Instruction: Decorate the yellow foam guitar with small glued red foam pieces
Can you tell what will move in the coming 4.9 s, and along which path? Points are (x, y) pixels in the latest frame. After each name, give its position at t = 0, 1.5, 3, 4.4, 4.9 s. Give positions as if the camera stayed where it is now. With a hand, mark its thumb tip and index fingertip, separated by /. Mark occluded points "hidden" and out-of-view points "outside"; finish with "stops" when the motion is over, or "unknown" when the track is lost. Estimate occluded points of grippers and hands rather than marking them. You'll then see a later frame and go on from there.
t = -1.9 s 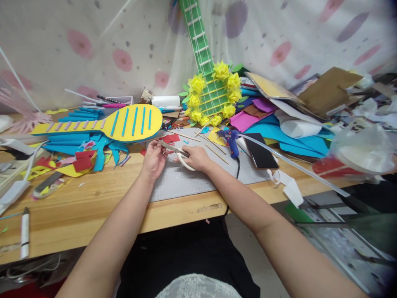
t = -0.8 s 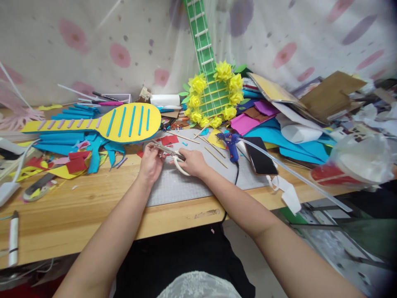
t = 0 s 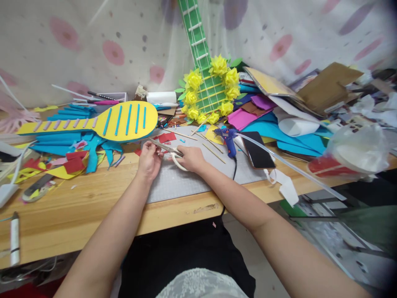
white-handled scissors: (171, 152) (193, 148) (194, 158) stops
yellow foam guitar: (119, 122) (119, 122) (119, 122) (136, 136) (148, 123)
small red foam piece: (157, 150) hidden (138, 153) (127, 120) hidden
left hand: (157, 142)/(151, 144) (149, 152)/(147, 149) (137, 152)/(135, 150) (128, 124)/(128, 127) unknown
right hand: (168, 158)/(177, 156) (188, 146)/(188, 143) (175, 138)/(177, 139) (175, 137)/(172, 140) (186, 139)/(186, 141)

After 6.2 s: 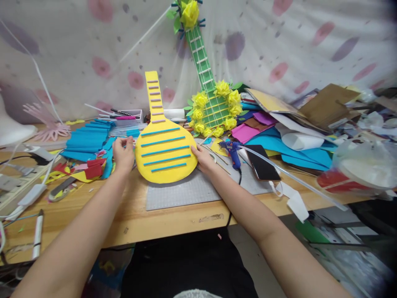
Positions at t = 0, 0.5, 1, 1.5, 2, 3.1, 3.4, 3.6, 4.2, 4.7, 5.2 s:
yellow foam guitar: (164, 147) (163, 159) (163, 160) (161, 160) (156, 151) stops
blue hot glue gun: (233, 151) (233, 151) (233, 151) (233, 151) (233, 151) (233, 151) (233, 149) (233, 148) (237, 144) (224, 139) (208, 143)
small red foam piece: hidden hidden (155, 162) (173, 171) (169, 163) (172, 160) (172, 160) (173, 160) (170, 150) (181, 149) (180, 149)
left hand: (132, 137)/(131, 142) (145, 147)/(142, 141) (159, 161)/(156, 159) (175, 174)/(174, 168) (170, 165)/(173, 159) (170, 162)/(175, 150) (171, 162)/(175, 153) (171, 163)/(174, 157) (172, 148)/(168, 147) (181, 148)/(179, 148) (177, 149)/(177, 149)
right hand: (189, 145)/(188, 144) (186, 145)/(182, 146) (190, 141)/(189, 141) (193, 156)/(194, 154) (187, 143)/(188, 140) (223, 160)/(224, 162) (231, 157)/(240, 159) (227, 153)/(235, 152) (233, 146)/(232, 149) (222, 141)/(222, 146) (204, 145)/(209, 156)

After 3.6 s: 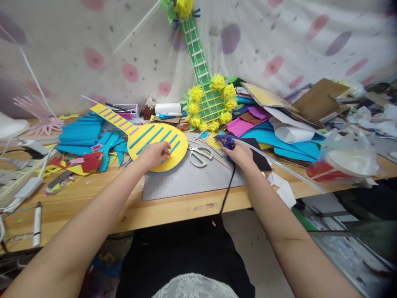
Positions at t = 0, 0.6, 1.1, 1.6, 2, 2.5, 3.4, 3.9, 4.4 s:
blue hot glue gun: (228, 142) (231, 137) (218, 132) (202, 136) (202, 136) (201, 136) (200, 136) (205, 134) (226, 137)
small red foam piece: (169, 153) (166, 143) (177, 142) (175, 142) (174, 143) (174, 143) (173, 144) (171, 143) (158, 136)
left hand: (167, 156)/(170, 151) (168, 141)/(164, 141) (176, 141)/(174, 141) (173, 143)/(172, 143) (171, 142)/(174, 142) (172, 142)/(173, 143) (171, 143)/(174, 143) (169, 142)/(172, 142) (158, 133)/(159, 136)
right hand: (222, 147)/(229, 146) (227, 140)/(227, 142) (216, 134)/(216, 140) (198, 138)/(204, 148) (198, 138)/(204, 147) (197, 138)/(204, 147) (196, 139)/(203, 147) (202, 136)/(206, 145) (222, 141)/(227, 140)

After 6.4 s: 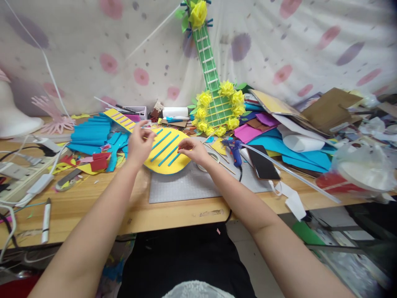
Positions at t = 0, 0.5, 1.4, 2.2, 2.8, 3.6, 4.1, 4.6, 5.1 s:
small red foam piece: (179, 151) (178, 159) (176, 158) stops
left hand: (154, 136)/(149, 124) (122, 153)/(120, 150) (136, 152)/(132, 150) (138, 154)/(137, 148) (138, 154)/(137, 149) (138, 154)/(137, 149) (138, 154)/(138, 149) (138, 154)/(138, 149) (130, 153)/(130, 150)
right hand: (178, 152)/(179, 149) (179, 159)/(178, 158) (177, 160)/(176, 160) (177, 162)/(176, 162) (178, 162)/(175, 160) (180, 159)/(177, 159) (180, 161)/(175, 160) (178, 162)/(175, 161) (210, 155)/(212, 157)

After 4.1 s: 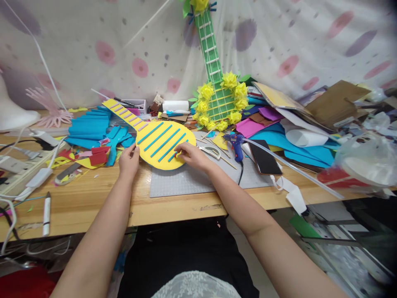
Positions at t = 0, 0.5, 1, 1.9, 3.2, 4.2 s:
blue hot glue gun: (235, 142) (235, 142) (235, 142) (235, 138) (204, 127) (180, 134)
left hand: (138, 148)/(137, 143) (138, 148)/(137, 143) (130, 147)/(129, 145) (128, 148)/(123, 146) (160, 155)/(163, 150) (161, 155)/(173, 149)
right hand: (181, 155)/(175, 154) (178, 156)/(175, 155) (211, 149)/(213, 152) (230, 144)/(238, 146) (206, 133)/(209, 137) (186, 138)/(197, 143)

